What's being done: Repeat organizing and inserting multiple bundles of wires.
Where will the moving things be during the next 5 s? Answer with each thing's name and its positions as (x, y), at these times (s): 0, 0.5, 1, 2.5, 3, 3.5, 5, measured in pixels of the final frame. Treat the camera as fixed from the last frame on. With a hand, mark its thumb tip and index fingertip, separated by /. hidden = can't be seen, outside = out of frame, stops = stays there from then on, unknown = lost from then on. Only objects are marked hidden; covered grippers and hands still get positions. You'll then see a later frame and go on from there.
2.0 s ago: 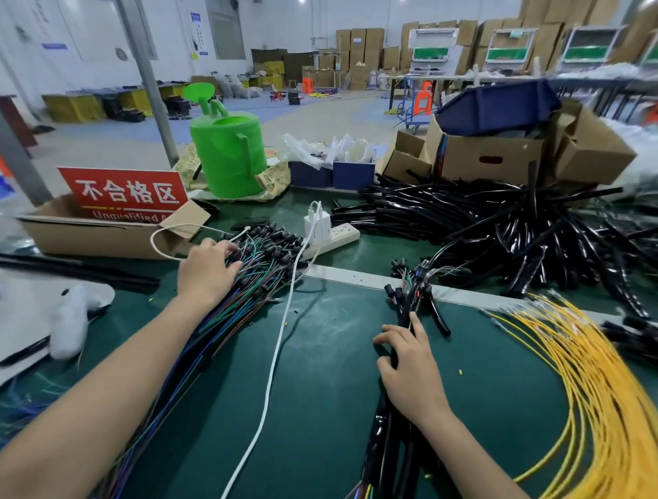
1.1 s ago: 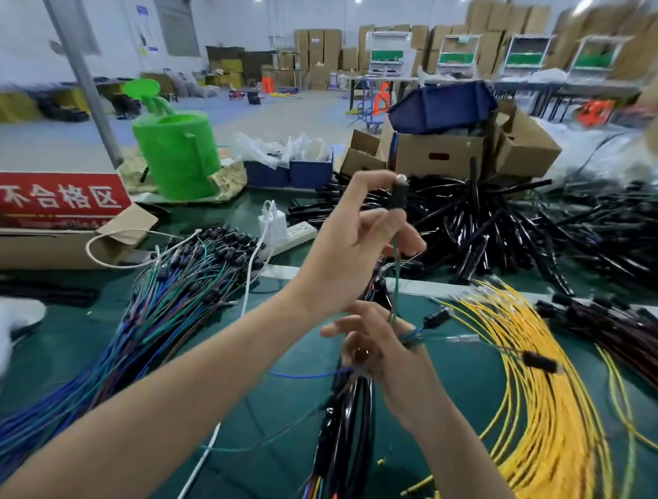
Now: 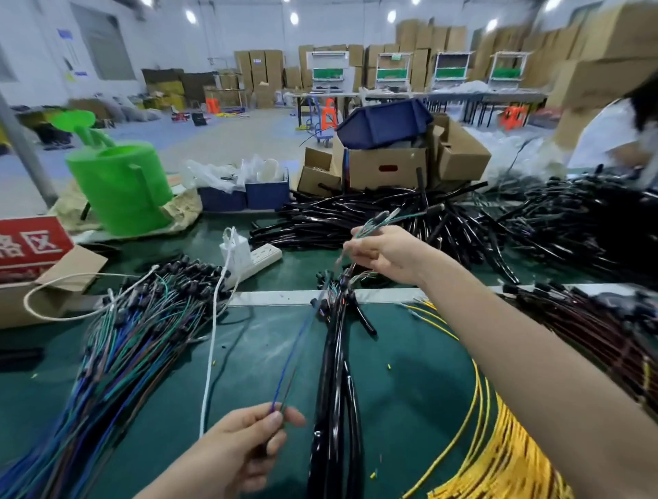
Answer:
blue and green wire set with connectors: (317, 314) (348, 330) (341, 342) stops
yellow wire: hidden (475, 350) (465, 301) (339, 349) (339, 346) (338, 355) (338, 349)
dark red and black wire pair: hidden hidden hidden hidden (590, 345) (407, 244) (361, 345)
left hand: (287, 424)/(306, 434) (355, 406)/(374, 396) (352, 419)/(375, 415) (355, 431)/(354, 419) (350, 414)/(367, 414) (350, 406)/(377, 416) (342, 398)/(360, 406)
right hand: (349, 246)/(353, 237) (458, 331)/(460, 338) (484, 208)/(476, 216) (502, 297)/(493, 296) (552, 178)/(562, 171) (446, 164)/(439, 178) (622, 333)/(635, 330)

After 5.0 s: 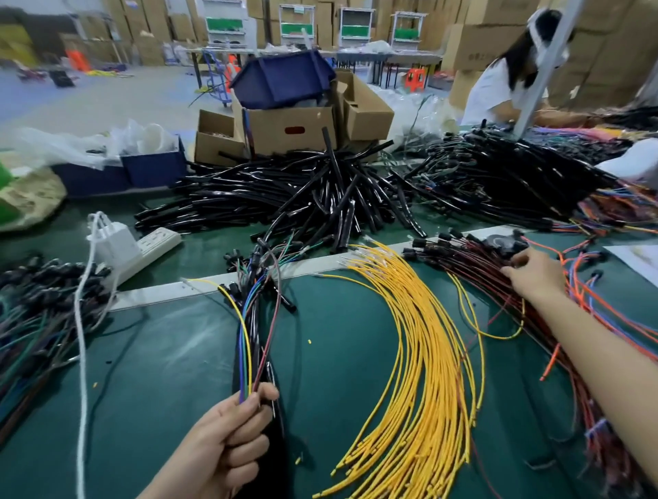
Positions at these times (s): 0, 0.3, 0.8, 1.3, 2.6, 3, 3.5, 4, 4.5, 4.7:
blue and green wire set with connectors: (244, 334) (239, 340) (242, 337) (240, 334) (245, 345) (238, 338) (235, 339) (233, 342) stops
yellow wire: (247, 340) (243, 345) (244, 347) (242, 344) (249, 350) (243, 348) stops
dark red and black wire pair: (272, 329) (269, 333) (271, 332) (270, 333) (273, 339) (268, 334) (261, 329) (258, 326) (253, 335) (256, 334)
orange and blue wire pair: hidden hidden hidden (631, 327) (354, 200) (359, 310) (362, 354) (341, 323) (430, 160) (319, 257)
left hand: (257, 392)/(277, 394) (263, 407)/(281, 404) (252, 401)/(277, 384) (234, 408)/(267, 386) (270, 414)/(296, 395) (267, 407)/(293, 386) (263, 401)/(289, 384) (265, 400)/(289, 382) (262, 399)/(284, 395) (267, 398)/(288, 391)
right hand: (503, 269)/(512, 264) (492, 253)/(495, 252) (458, 221)/(449, 196) (574, 272)/(570, 268) (367, 182)/(354, 179) (367, 306)/(357, 304) (346, 388)/(337, 346) (345, 316)/(342, 319) (407, 34)/(400, 51) (289, 196)/(288, 208)

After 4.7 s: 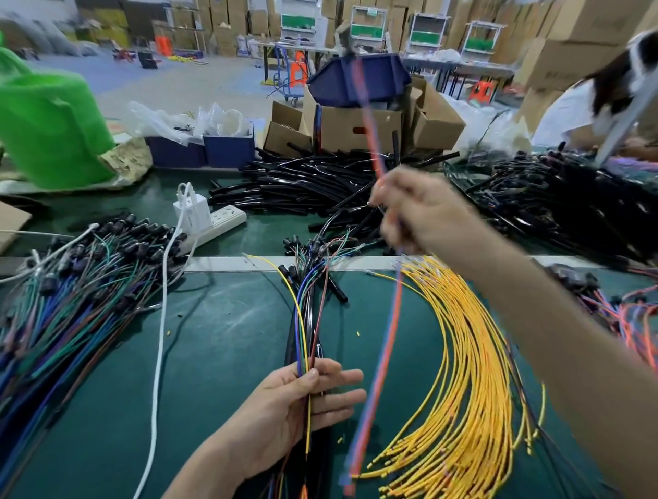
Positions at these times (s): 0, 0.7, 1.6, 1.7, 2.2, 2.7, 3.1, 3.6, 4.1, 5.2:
blue and green wire set with connectors: (299, 319) (310, 316) (388, 321) (387, 320) (391, 321) (402, 319) (404, 316) (413, 314) (406, 292) (431, 306)
yellow wire: (303, 324) (313, 322) (390, 311) (388, 310) (393, 312) (405, 314) (404, 311) (415, 311) (399, 291) (434, 309)
orange and blue wire pair: (397, 252) (336, 306) (399, 316) (398, 314) (401, 316) (411, 314) (412, 311) (420, 309) (410, 287) (441, 305)
left hand: (324, 374)/(342, 372) (323, 370)/(318, 388) (273, 327)/(297, 323) (276, 325)/(296, 318) (305, 330)/(325, 316) (333, 337)/(338, 329) (329, 333)/(338, 318) (365, 342)/(357, 336) (369, 309)/(378, 308) (323, 134)/(331, 126)
right hand: (378, 190)/(375, 201) (348, 268)/(352, 259) (346, 346)/(329, 336) (350, 346)/(330, 334) (350, 348)/(330, 348) (348, 343)/(328, 332) (353, 345)/(334, 345) (363, 342)/(348, 353) (379, 324)/(380, 325) (386, 322)/(385, 320)

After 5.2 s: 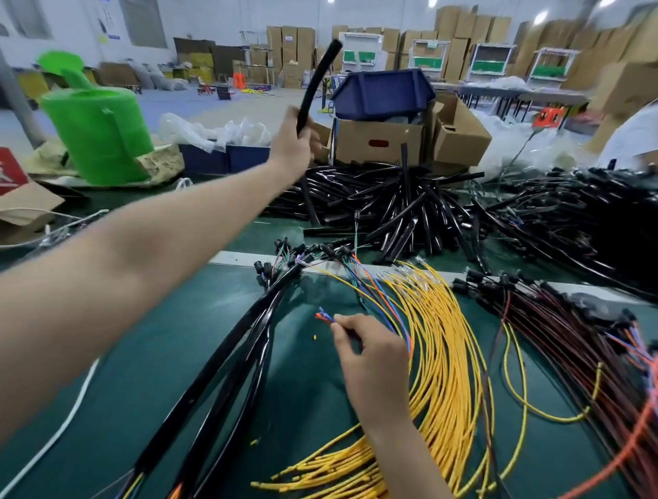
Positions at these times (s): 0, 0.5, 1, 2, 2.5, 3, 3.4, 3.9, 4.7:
blue and green wire set with connectors: (386, 314) (361, 302) (365, 297) (360, 308) (362, 307) (358, 307) (359, 309) (363, 309) (358, 306)
black plastic sleeve: (305, 118) (220, 340) (191, 362) (182, 368) (175, 374) (180, 373) (182, 371) (176, 376) (169, 382)
left hand: (304, 133)/(312, 126) (283, 328)/(316, 294) (313, 334)/(323, 316) (306, 343)/(323, 325) (306, 342)/(321, 322) (309, 345)/(321, 324) (311, 354)/(325, 333) (313, 349)/(325, 331) (307, 342)/(318, 325)
right hand: (333, 325)/(332, 322) (335, 325)/(331, 334) (347, 316)/(341, 311) (332, 336)/(320, 332) (322, 338)/(316, 337) (325, 336)/(321, 348) (326, 349)/(325, 352) (324, 349)/(320, 348) (318, 343)/(314, 342)

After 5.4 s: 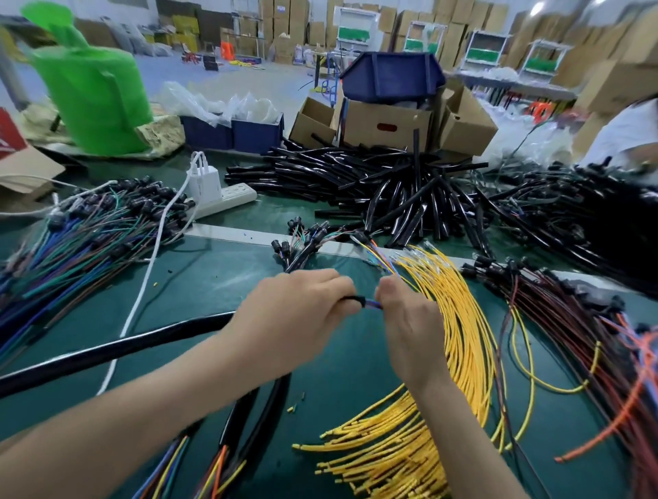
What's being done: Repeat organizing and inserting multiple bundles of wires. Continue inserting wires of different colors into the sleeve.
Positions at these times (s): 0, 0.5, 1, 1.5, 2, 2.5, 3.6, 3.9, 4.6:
blue and green wire set with connectors: (389, 278) (336, 222) (309, 229) (304, 257) (330, 273) (333, 282) (342, 286) (343, 299) (325, 293)
black plastic sleeve: (170, 333) (120, 308) (110, 304) (137, 320) (163, 331) (163, 336) (183, 344) (203, 362) (329, 313)
left hand: (362, 294)/(354, 295) (302, 213)/(296, 249) (272, 225)/(262, 254) (276, 254)/(255, 289) (257, 301)/(236, 321) (274, 306)/(257, 324) (287, 303)/(254, 326) (305, 322)/(270, 344) (127, 457)/(138, 450)
right hand: (386, 276)/(380, 309) (354, 175)/(332, 211) (260, 179)/(261, 203) (254, 284)/(303, 232) (318, 308)/(363, 269) (309, 291)/(353, 272) (332, 287)/(345, 265) (313, 313)/(333, 293) (358, 195)/(332, 163)

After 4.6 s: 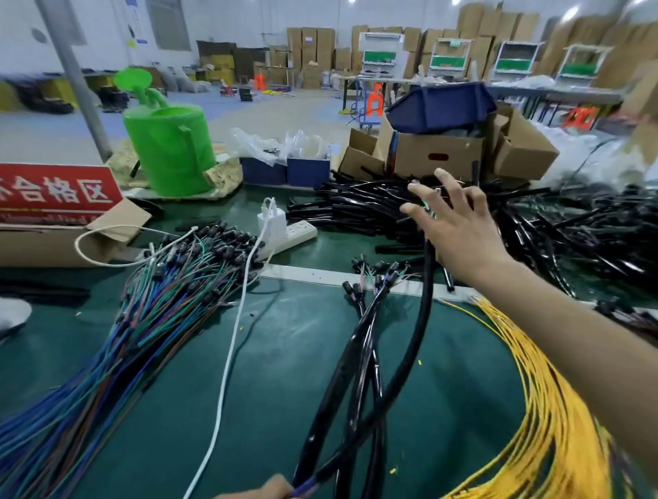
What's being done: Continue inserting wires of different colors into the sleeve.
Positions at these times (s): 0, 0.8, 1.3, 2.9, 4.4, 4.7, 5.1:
black plastic sleeve: (409, 360) (341, 386) (341, 386) (341, 386) hidden hidden hidden
blue and green wire set with connectors: hidden (139, 353) (142, 342) (144, 380) (392, 262) (396, 305) (391, 305)
yellow wire: hidden hidden hidden hidden hidden (525, 379) (490, 328)
left hand: outside (170, 328)/(168, 315) (176, 282)/(168, 286) (161, 306)/(160, 337) (349, 379)/(346, 407) (394, 357)/(401, 373) (389, 362)/(397, 374)
right hand: (434, 240)/(406, 209) (327, 323)/(327, 315) (330, 323)/(327, 316) (340, 319)/(329, 320) (457, 123)/(427, 159) (473, 321)/(472, 318) (490, 236)/(486, 234)

